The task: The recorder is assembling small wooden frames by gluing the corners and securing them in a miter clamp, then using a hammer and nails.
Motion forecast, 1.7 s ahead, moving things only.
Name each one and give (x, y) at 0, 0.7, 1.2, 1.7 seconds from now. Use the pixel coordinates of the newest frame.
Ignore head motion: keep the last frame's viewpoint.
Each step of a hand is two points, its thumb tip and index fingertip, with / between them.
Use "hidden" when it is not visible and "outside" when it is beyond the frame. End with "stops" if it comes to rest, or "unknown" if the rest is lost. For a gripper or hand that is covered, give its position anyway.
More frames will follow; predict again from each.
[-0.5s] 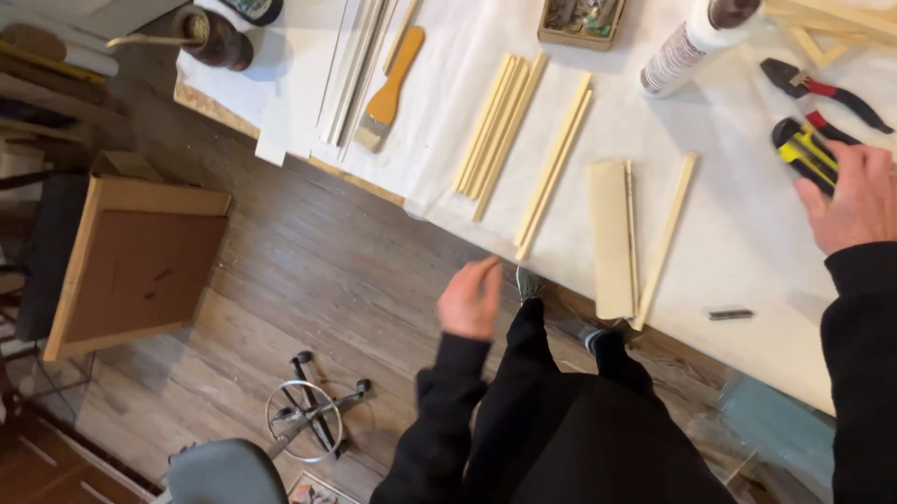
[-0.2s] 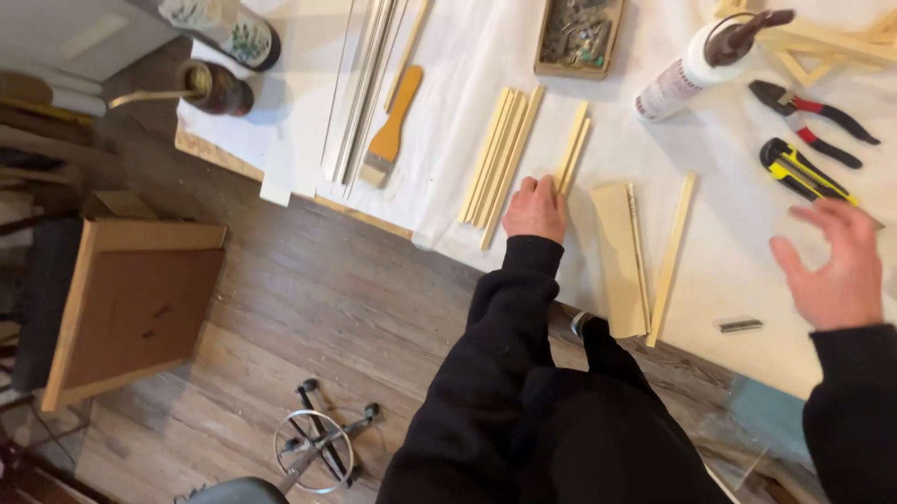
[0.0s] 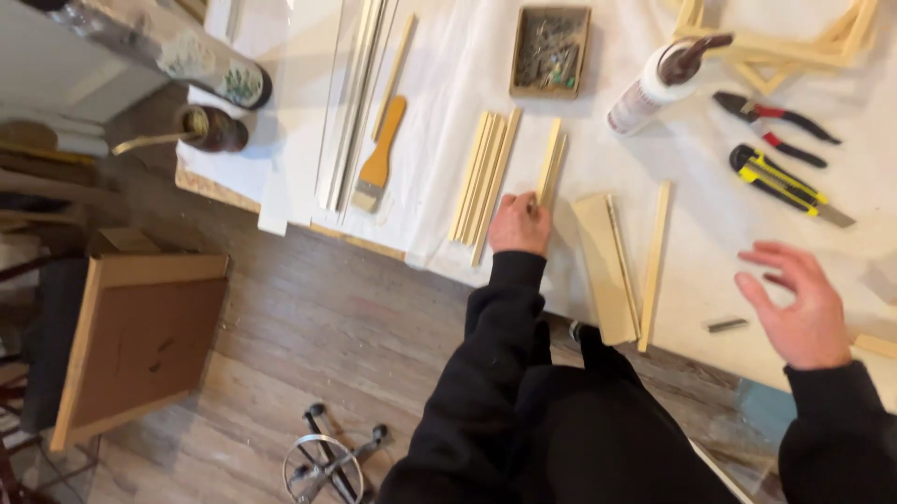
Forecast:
thin wooden strip: (542, 186) (443, 180) (510, 249) (618, 296)
thin wooden strip: (488, 181) (488, 181) (548, 213) (679, 283)
left hand: (540, 206)/(532, 196) (452, 188)/(445, 195) (535, 248)/(538, 246) (645, 319)/(649, 315)
right hand: (741, 276)/(747, 254) (706, 317)/(700, 299) (620, 323)/(614, 292) (689, 313)/(672, 283)

